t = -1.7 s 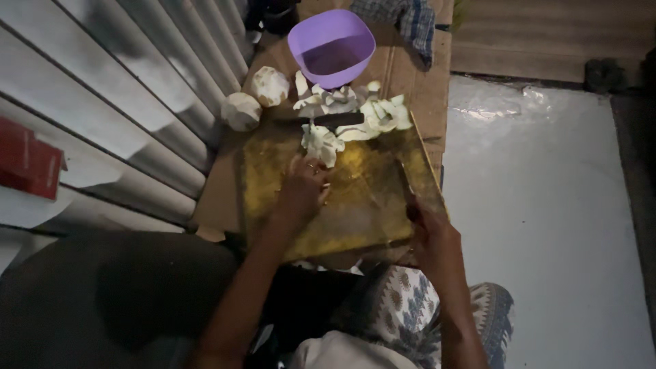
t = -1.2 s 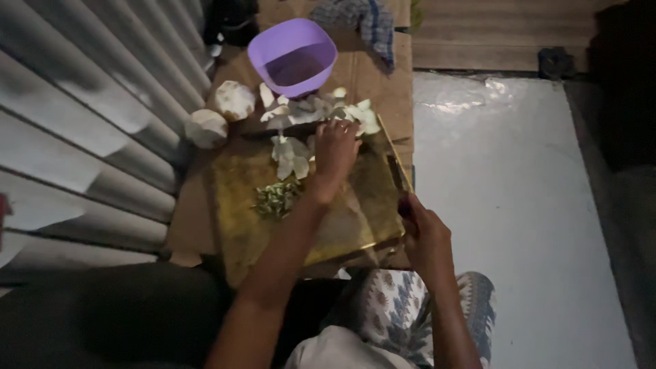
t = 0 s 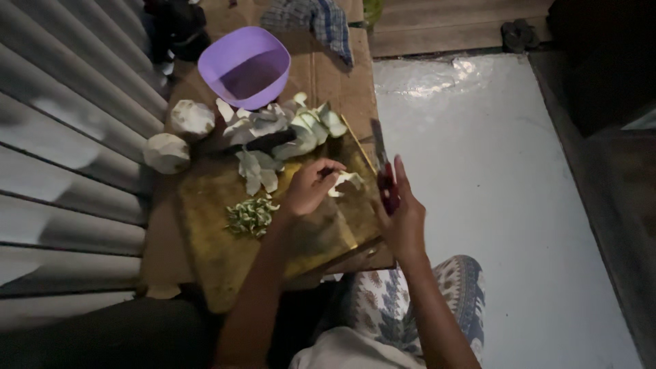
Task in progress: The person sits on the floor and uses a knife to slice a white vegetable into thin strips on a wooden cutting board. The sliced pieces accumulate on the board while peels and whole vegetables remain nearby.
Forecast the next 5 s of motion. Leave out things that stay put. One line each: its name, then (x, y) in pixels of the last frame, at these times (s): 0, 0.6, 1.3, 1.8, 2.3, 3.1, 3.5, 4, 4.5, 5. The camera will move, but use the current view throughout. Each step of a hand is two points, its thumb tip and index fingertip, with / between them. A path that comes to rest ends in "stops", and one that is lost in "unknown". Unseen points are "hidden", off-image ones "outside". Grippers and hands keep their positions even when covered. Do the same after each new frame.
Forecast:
red-handled knife: (382, 164) (344, 182) (378, 183) (381, 181) (391, 179) (355, 170) (358, 181) (352, 167) (360, 175) (350, 164)
white vegetable peel piece: (344, 181) (337, 172) (341, 172) (335, 167) (349, 160) (342, 164) (344, 164) (344, 167) (345, 163) (344, 161)
left hand: (336, 173)/(340, 167) (326, 168)/(326, 159) (335, 159)/(328, 159) (333, 171)/(327, 160) (346, 162)/(351, 152) (339, 159)/(335, 156) stops
right hand: (376, 196)/(398, 160) (353, 218)/(353, 181) (388, 220)/(387, 186) (393, 219)/(389, 183) (398, 216)/(399, 180) (366, 205)/(362, 174) (351, 245)/(366, 193) (362, 204)/(361, 176) (374, 216)/(368, 182) (364, 197)/(357, 168)

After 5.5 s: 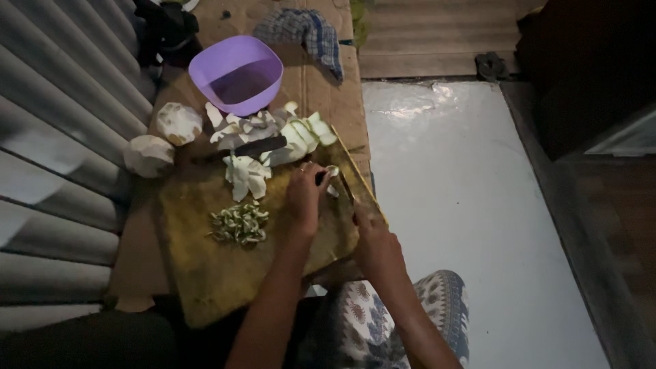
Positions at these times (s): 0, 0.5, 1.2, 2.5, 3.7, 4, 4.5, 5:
red-handled knife: (347, 192) (341, 179) (345, 181) (342, 179) (344, 183) (350, 192) (345, 178) (348, 183)
right hand: (364, 241)/(358, 208) (350, 215)/(348, 185) (343, 221)/(352, 192) (349, 214)/(347, 183) (352, 216)/(351, 185) (357, 248)/(361, 202) (348, 210)/(350, 180) (367, 226)/(359, 197)

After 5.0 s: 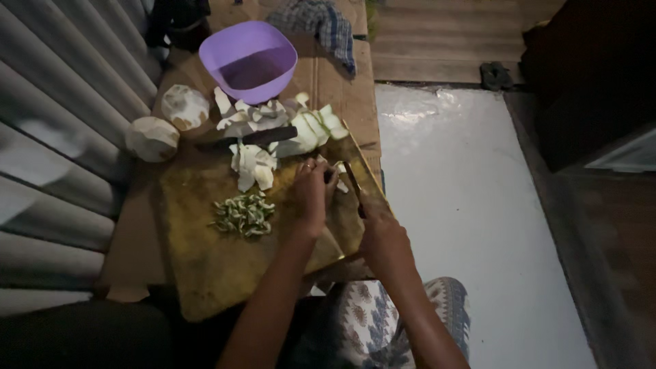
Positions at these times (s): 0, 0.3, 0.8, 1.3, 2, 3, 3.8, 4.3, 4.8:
red-handled knife: (354, 184) (348, 175) (355, 201) (348, 174) (352, 180) (342, 180) (344, 180) (349, 196) (344, 178)
right hand: (371, 229)/(364, 199) (351, 209)/(354, 182) (359, 253)/(363, 207) (354, 212)/(354, 181) (363, 224)/(360, 189) (352, 212)/(350, 184) (347, 220)/(353, 190) (367, 241)/(359, 217) (349, 218)/(350, 185)

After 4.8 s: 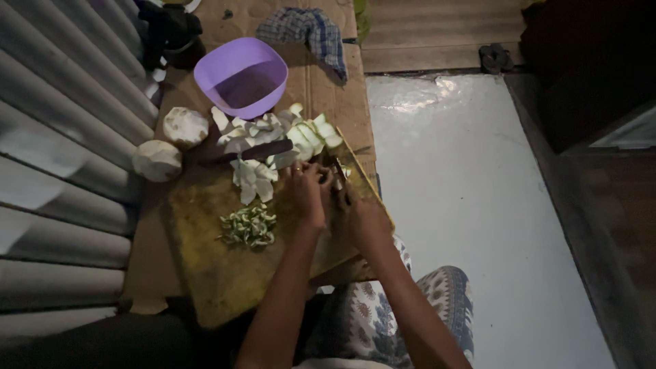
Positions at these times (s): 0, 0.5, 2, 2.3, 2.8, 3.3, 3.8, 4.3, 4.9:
red-handled knife: (342, 177) (346, 185) (346, 195) (343, 180) (343, 185) (341, 180) (345, 192) (342, 186) (347, 193)
right hand: (350, 216)/(349, 184) (363, 226)/(356, 194) (357, 242)/(355, 204) (359, 224)/(352, 187) (356, 224)/(352, 193) (354, 218)/(348, 189) (358, 244)/(355, 204) (358, 223)/(350, 190) (366, 240)/(356, 207)

